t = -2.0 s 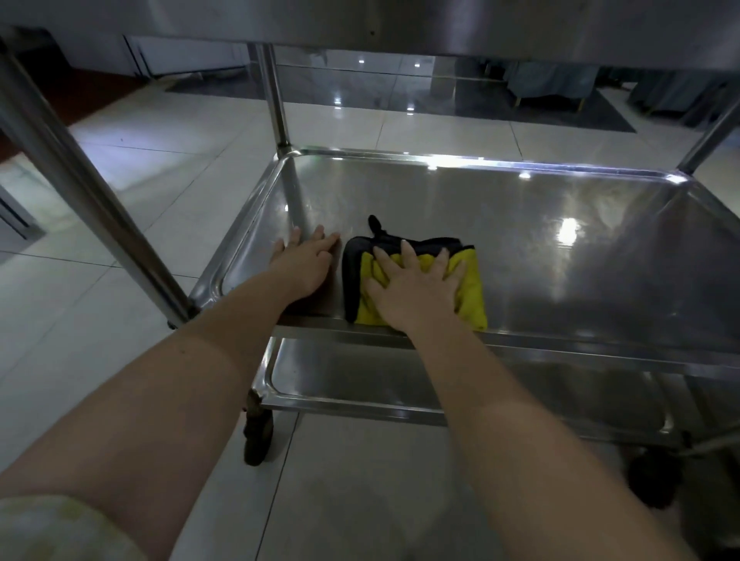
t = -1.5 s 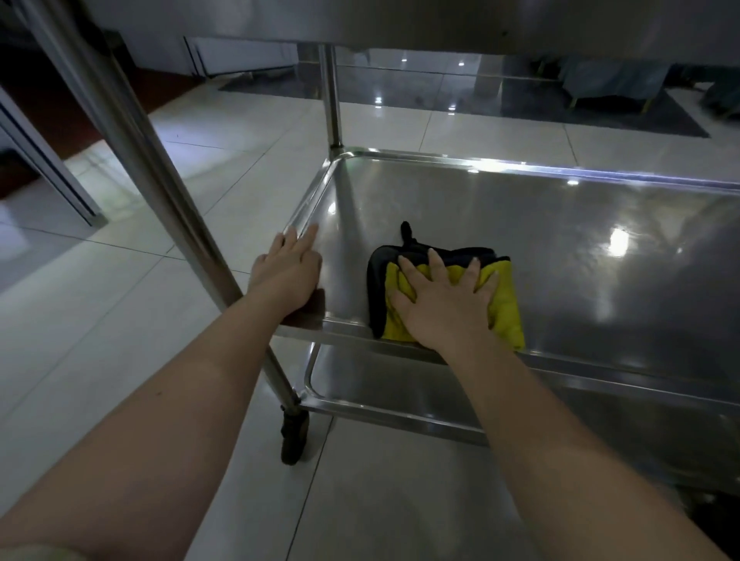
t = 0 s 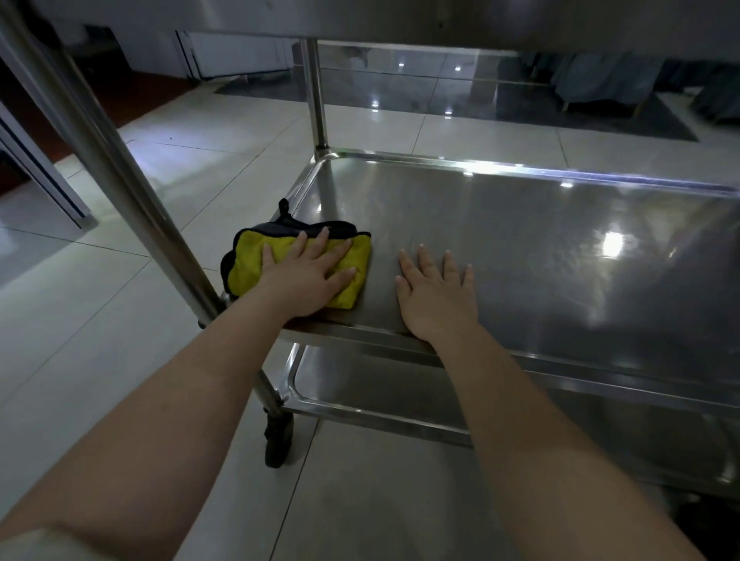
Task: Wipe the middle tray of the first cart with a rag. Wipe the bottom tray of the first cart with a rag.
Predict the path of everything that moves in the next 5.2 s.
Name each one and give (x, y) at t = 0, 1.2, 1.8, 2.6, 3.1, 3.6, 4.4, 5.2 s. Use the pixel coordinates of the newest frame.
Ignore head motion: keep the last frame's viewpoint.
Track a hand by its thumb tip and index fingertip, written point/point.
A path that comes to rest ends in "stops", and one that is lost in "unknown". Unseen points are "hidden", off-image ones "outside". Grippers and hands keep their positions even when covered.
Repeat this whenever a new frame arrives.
yellow and dark gray rag: (298, 266) (544, 258) (604, 264) (619, 283) outside (708, 331) (737, 313) outside
left hand: (351, 266)/(348, 234) (616, 272)/(608, 235) (523, 242)/(519, 214) (542, 256)/(526, 229) (546, 262)/(528, 233) (683, 320)/(673, 301) (705, 277)/(695, 267) outside/(701, 536)
right hand: (400, 274)/(404, 247) (672, 274)/(663, 252) (566, 253)/(579, 226) (586, 285)/(600, 251) outside (739, 348)/outside outside outside

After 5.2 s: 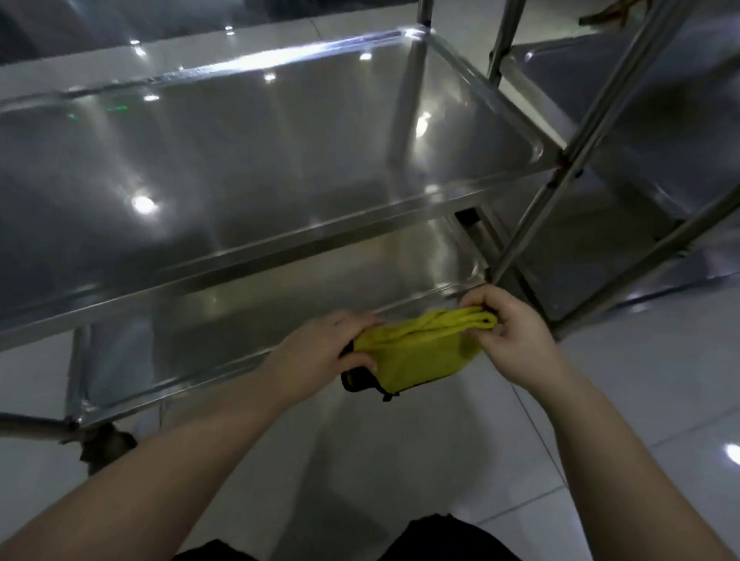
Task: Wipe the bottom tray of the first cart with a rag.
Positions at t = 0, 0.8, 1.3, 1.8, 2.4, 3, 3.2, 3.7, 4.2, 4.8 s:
yellow and dark gray rag: (419, 349) (376, 284) (374, 293) (386, 320) (375, 286) (426, 245) (369, 261) (430, 244) (410, 266) (387, 310)
left hand: (381, 362)/(383, 323) (352, 316)/(350, 303) (336, 303)/(330, 278) (339, 323)/(334, 297) (316, 297)/(311, 274) stops
right hand: (469, 331)/(460, 311) (410, 303)/(407, 296) (375, 296)/(378, 270) (361, 320)/(363, 289) (351, 286)/(352, 261) (406, 246)/(412, 226) (345, 266)/(346, 243) (406, 247)/(415, 228) (392, 272)/(394, 249) (373, 317)/(370, 290)

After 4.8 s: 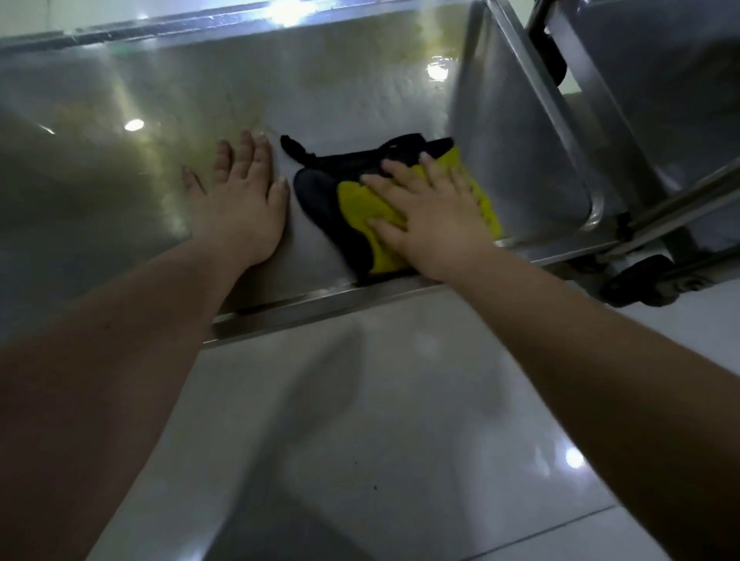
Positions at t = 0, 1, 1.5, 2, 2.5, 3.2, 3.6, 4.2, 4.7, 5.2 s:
yellow and dark gray rag: (398, 208) (524, 188) (306, 238) (261, 157) (214, 225) (210, 192) (189, 248) (171, 132) (130, 261) (137, 156)
left hand: (277, 175)/(259, 134) (282, 178)/(273, 137) (271, 174)/(263, 134) (301, 158)/(288, 114) (252, 242)/(241, 190) (247, 208)/(243, 160) (230, 262)/(229, 204) (209, 142)/(197, 100) (171, 276)/(168, 220) (174, 157)/(160, 113)
right hand: (372, 218)/(370, 169) (478, 187)/(496, 144) (325, 191)/(332, 151) (329, 215)/(335, 164) (325, 226)/(343, 167) (318, 225)/(330, 170) (299, 205)/(309, 159) (284, 206)/(287, 159) (281, 209)/(285, 161) (274, 207)/(274, 163)

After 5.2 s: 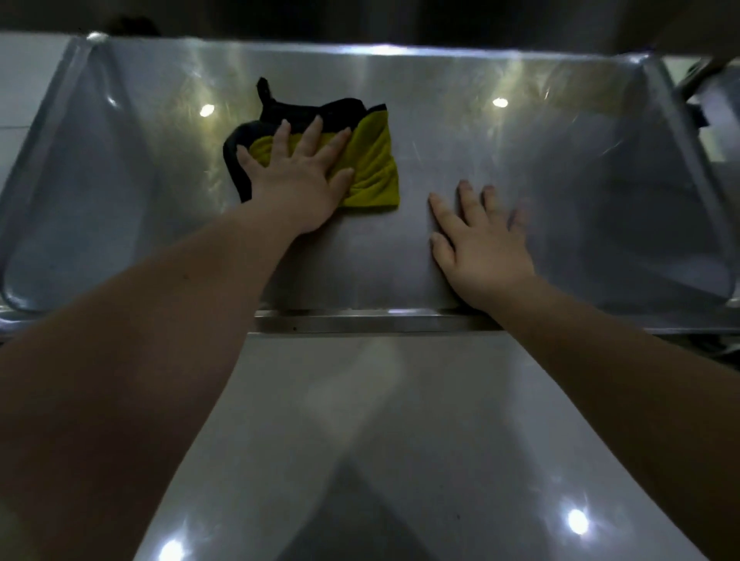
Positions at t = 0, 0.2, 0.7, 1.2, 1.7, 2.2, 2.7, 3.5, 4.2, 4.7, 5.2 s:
yellow and dark gray rag: (314, 158) (315, 158) (308, 146) (246, 249) (269, 226) (266, 232) (260, 227) (293, 210) (257, 260) (239, 183) (190, 275)
left hand: (349, 166)/(342, 124) (349, 166)/(343, 124) (340, 161)/(343, 123) (280, 283)/(283, 246) (292, 217)/(294, 178) (212, 218)/(188, 191) (197, 198)/(183, 185) (290, 214)/(292, 171) (325, 262)/(291, 195) (307, 184)/(270, 128) (257, 280)/(225, 212)
right hand: (434, 229)/(437, 187) (400, 210)/(408, 169) (386, 214)/(399, 169) (389, 222)/(400, 178) (388, 223)/(399, 181) (300, 192)/(304, 161) (301, 198)/(310, 174) (305, 234)/(301, 189) (338, 226)/(341, 185) (324, 222)/(334, 181) (322, 233)/(329, 186)

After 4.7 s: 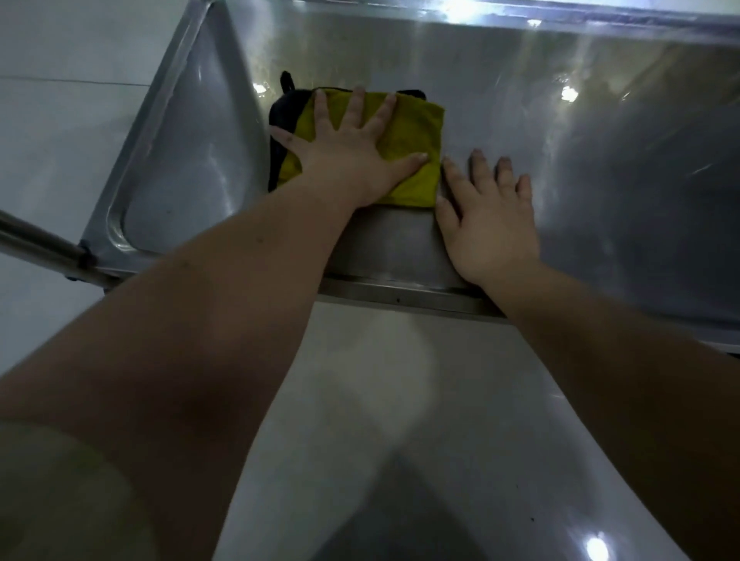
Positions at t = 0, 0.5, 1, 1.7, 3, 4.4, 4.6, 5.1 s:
yellow and dark gray rag: (356, 148) (311, 233) (331, 109) (297, 237) (227, 220) (308, 235) (233, 233) (175, 231)
left hand: (429, 154)/(393, 94) (377, 246)/(349, 174) (395, 119)/(366, 68) (363, 250)/(337, 181) (286, 223)/(264, 156) (374, 252)/(342, 181) (294, 248)/(267, 177) (251, 244)/(220, 178)
right hand: (440, 196)/(452, 154) (437, 207)/(447, 159) (437, 211)/(448, 164) (420, 208)/(438, 163) (371, 208)/(390, 158) (397, 200)/(391, 154) (386, 195)/(392, 154) (553, 280)/(541, 233)

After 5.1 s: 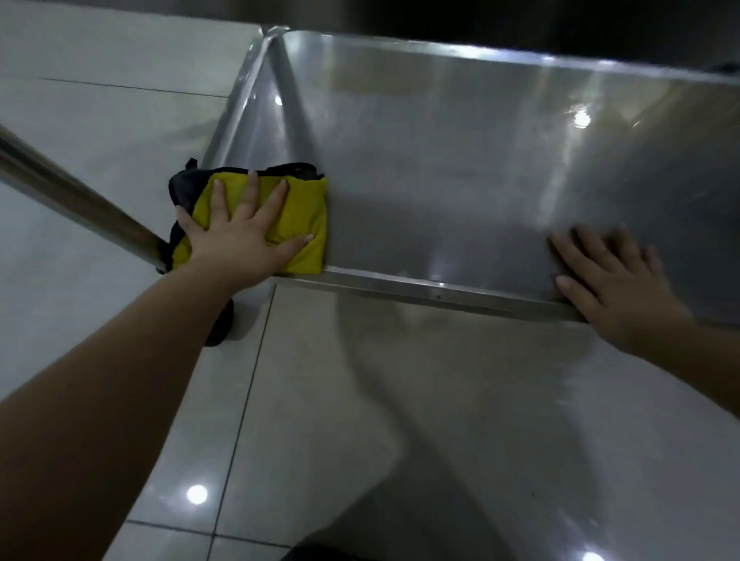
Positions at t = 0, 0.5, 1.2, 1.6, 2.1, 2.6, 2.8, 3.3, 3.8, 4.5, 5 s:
yellow and dark gray rag: (249, 222) (500, 233) (386, 231) (534, 249) (547, 252) outside (598, 259) outside (565, 254) (577, 250) (531, 257)
left hand: (311, 236)/(284, 181) (560, 263)/(543, 198) (442, 247)/(407, 194) (607, 267)/(579, 216) (460, 232)/(458, 192) (478, 243)/(467, 195) (476, 242)/(467, 196) (478, 243)/(471, 196) (469, 238)/(468, 196) (554, 290)/(537, 275) (482, 234)/(465, 230)
right hand: (561, 278)/(553, 239) (581, 276)/(569, 235) (579, 279)/(580, 235) (638, 242)/(630, 218) (490, 249)/(497, 203) (708, 254)/(731, 221) (541, 250)/(550, 205) outside (525, 246)/(535, 203) (601, 311)/(598, 284) (597, 278)/(580, 255)

